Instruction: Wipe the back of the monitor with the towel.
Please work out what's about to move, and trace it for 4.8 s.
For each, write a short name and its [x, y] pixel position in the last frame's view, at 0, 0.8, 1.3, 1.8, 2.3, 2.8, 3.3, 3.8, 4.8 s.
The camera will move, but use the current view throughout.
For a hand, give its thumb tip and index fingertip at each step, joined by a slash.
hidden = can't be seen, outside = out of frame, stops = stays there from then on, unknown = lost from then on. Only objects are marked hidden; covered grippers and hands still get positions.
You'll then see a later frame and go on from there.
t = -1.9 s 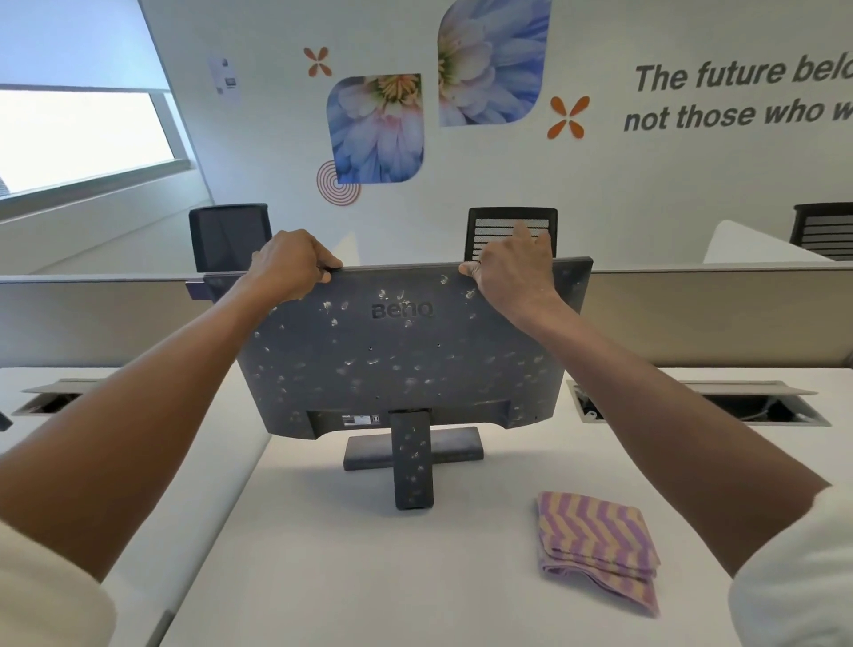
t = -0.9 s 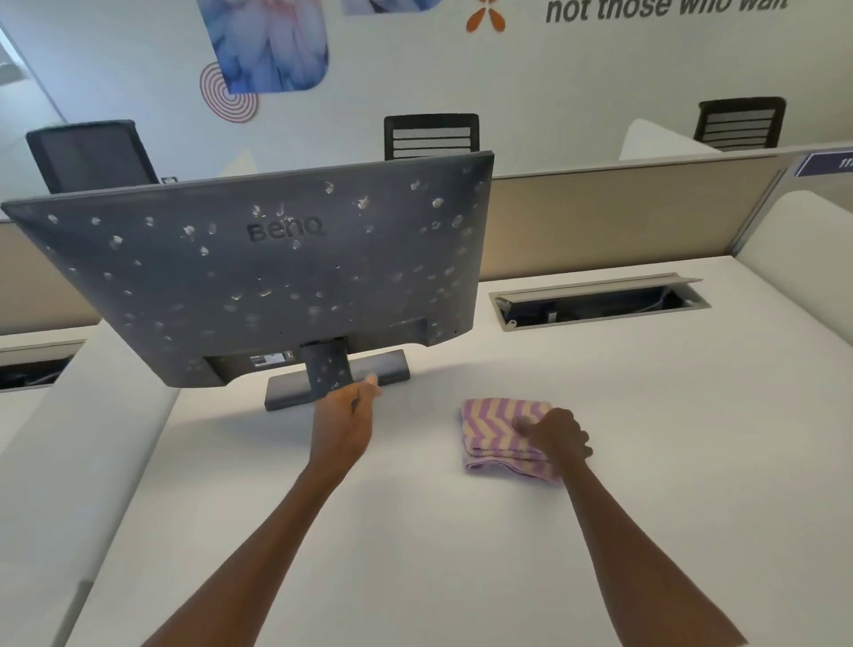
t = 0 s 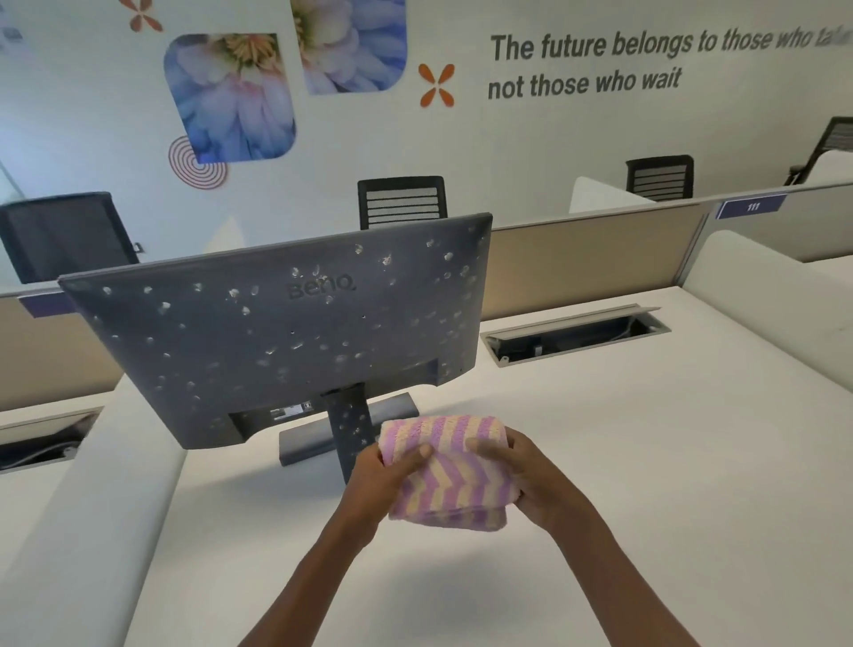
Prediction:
pink and yellow zigzag towel: [448, 470] [396, 444] [499, 350] [478, 264] [467, 266] [442, 279] [436, 297] [413, 299] [383, 285]
left hand: [428, 447]/[423, 443] [407, 392]/[412, 392] [390, 271]/[388, 252] [288, 232]/[297, 247] [290, 237]/[297, 240] stops
right hand: [463, 445]/[460, 432] [387, 444]/[409, 410] [505, 338]/[522, 327] [473, 259]/[492, 233] [458, 265]/[467, 236] [437, 272]/[445, 244] [433, 289]/[440, 263] [412, 285]/[424, 259] [386, 270]/[391, 236]

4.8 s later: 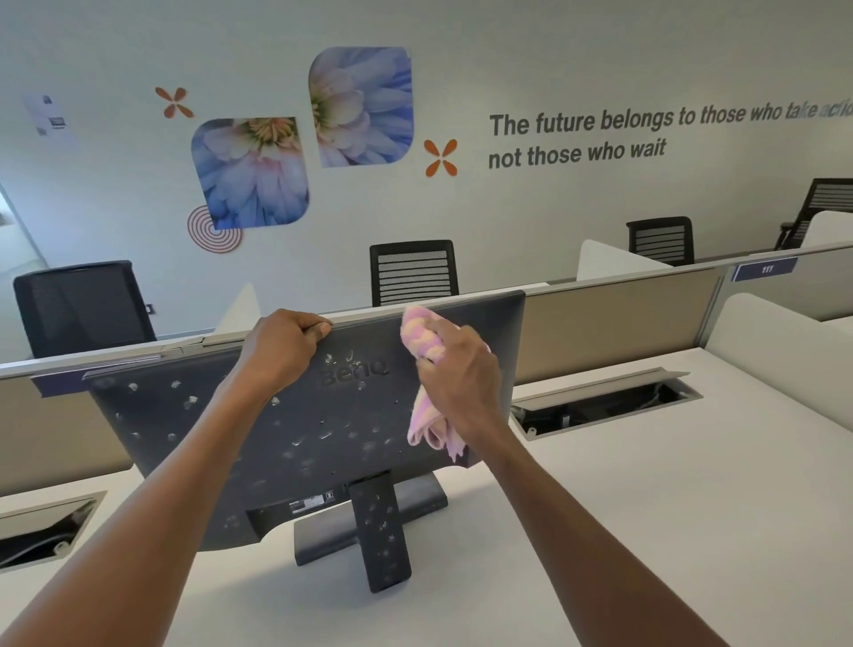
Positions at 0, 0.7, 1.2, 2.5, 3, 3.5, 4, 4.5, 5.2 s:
pink and yellow zigzag towel: [429, 379] [421, 415] [445, 414] [492, 402] [512, 401] [523, 390] [519, 392] [503, 402] [479, 428]
right hand: [423, 355]/[427, 320] [409, 418]/[412, 386] [443, 414]/[445, 387] [493, 397]/[493, 378] [513, 391]/[516, 372] [526, 378]/[532, 361] [523, 379]/[530, 362] [508, 391]/[511, 373] [482, 428]/[482, 407]

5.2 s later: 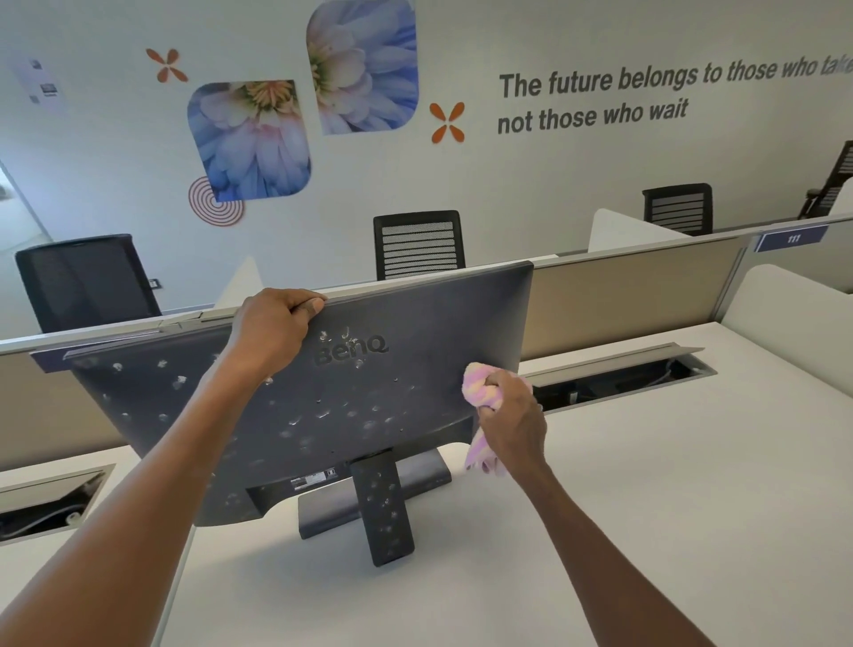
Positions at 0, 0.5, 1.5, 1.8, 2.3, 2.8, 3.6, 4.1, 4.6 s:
pink and yellow zigzag towel: [484, 407] [471, 408] [401, 409] [409, 437] [403, 443] [425, 429] [405, 462] [423, 453] [450, 432]
right hand: [486, 406]/[487, 385] [473, 403]/[479, 382] [397, 388]/[412, 360] [407, 427]/[414, 401] [405, 433]/[411, 411] [418, 434]/[431, 409] [401, 462]/[408, 438] [421, 451]/[431, 427] [453, 421]/[467, 401]

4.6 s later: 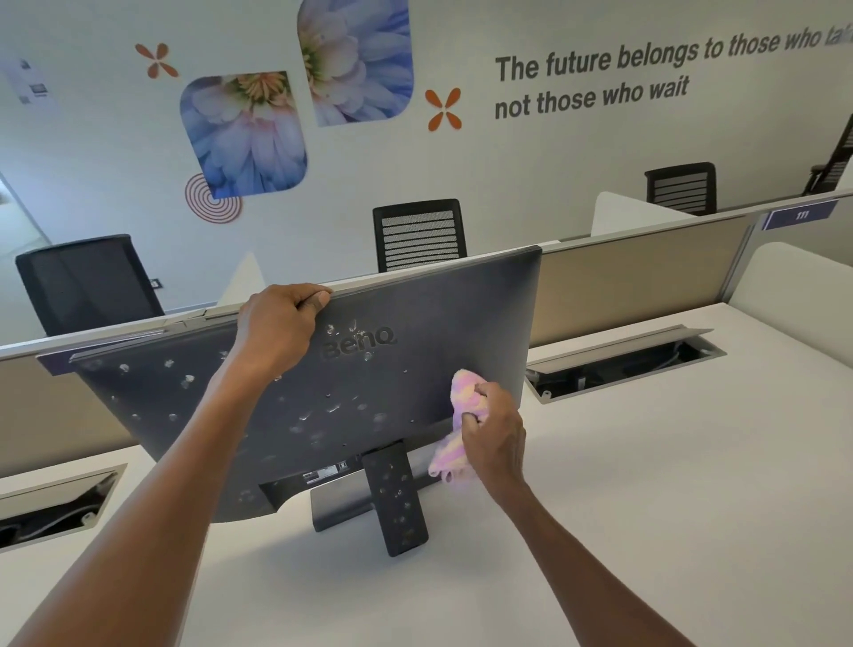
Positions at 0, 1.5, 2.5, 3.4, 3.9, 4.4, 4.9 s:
pink and yellow zigzag towel: [461, 422] [491, 427] [525, 375] [520, 414] [512, 409] [483, 431] [512, 415]
right hand: [464, 411]/[477, 390] [495, 410]/[505, 394] [538, 360]/[542, 341] [528, 393]/[535, 383] [523, 395]/[529, 378] [497, 415]/[509, 399] [521, 401]/[531, 388]

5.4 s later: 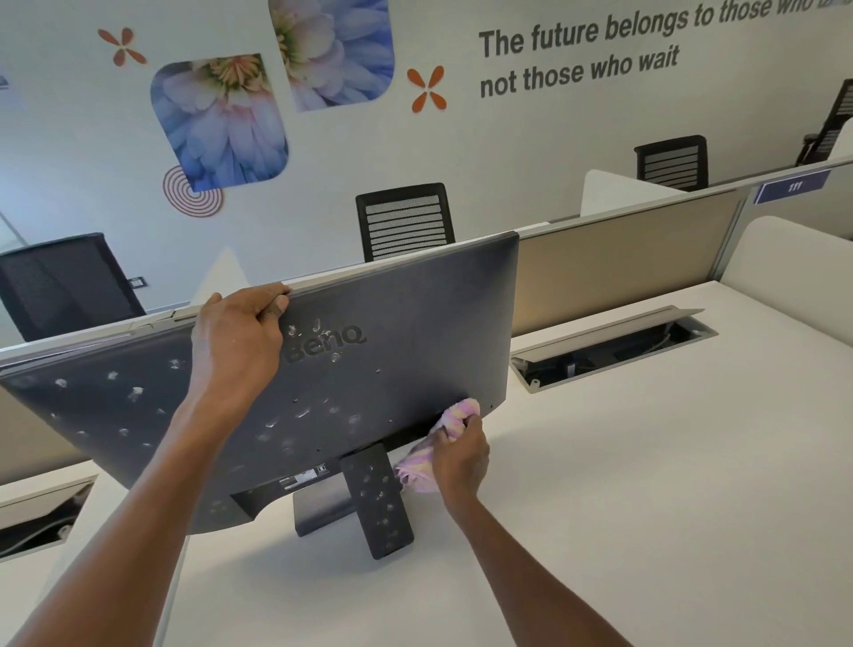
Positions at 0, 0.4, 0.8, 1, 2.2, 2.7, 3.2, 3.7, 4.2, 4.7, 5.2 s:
black BenQ monitor: [309, 382] [311, 381] [311, 381] [310, 382] [311, 380] [311, 387] [308, 395] [323, 390] [306, 397] [292, 404] [291, 404]
pink and yellow zigzag towel: [433, 448] [408, 475] [426, 454] [416, 462] [426, 465] [447, 484] [432, 451] [393, 338] [334, 366] [289, 405] [285, 401]
left hand: [275, 295]/[286, 289] [272, 295]/[283, 287] [272, 294]/[284, 286] [270, 295]/[280, 287] [270, 294]/[281, 286] [265, 292]/[283, 292] [242, 291]/[253, 319] [104, 328]/[114, 322] [12, 361]/[41, 350] stops
right hand: [437, 427]/[456, 418] [395, 458]/[401, 443] [450, 433]/[462, 431] [423, 436]/[434, 424] [429, 464]/[430, 455] [448, 477]/[458, 465] [429, 435]/[448, 414] [399, 327]/[425, 306] [303, 366]/[311, 337] [262, 374]/[272, 342] [269, 368]/[279, 335]

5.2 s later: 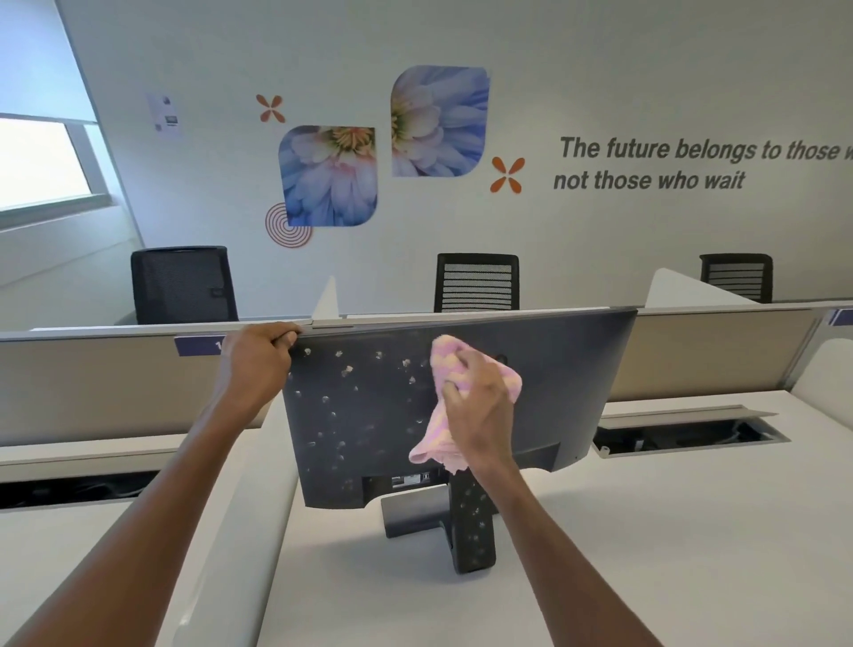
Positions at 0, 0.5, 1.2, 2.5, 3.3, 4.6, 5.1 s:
pink and yellow zigzag towel: [456, 400] [427, 407] [395, 394] [455, 414] [441, 434] [391, 442] [393, 459]
right hand: [450, 373]/[459, 350] [421, 381]/[430, 359] [374, 383]/[372, 353] [439, 409]/[443, 378] [428, 430]/[432, 402] [371, 446]/[376, 418] [374, 468]/[375, 441]

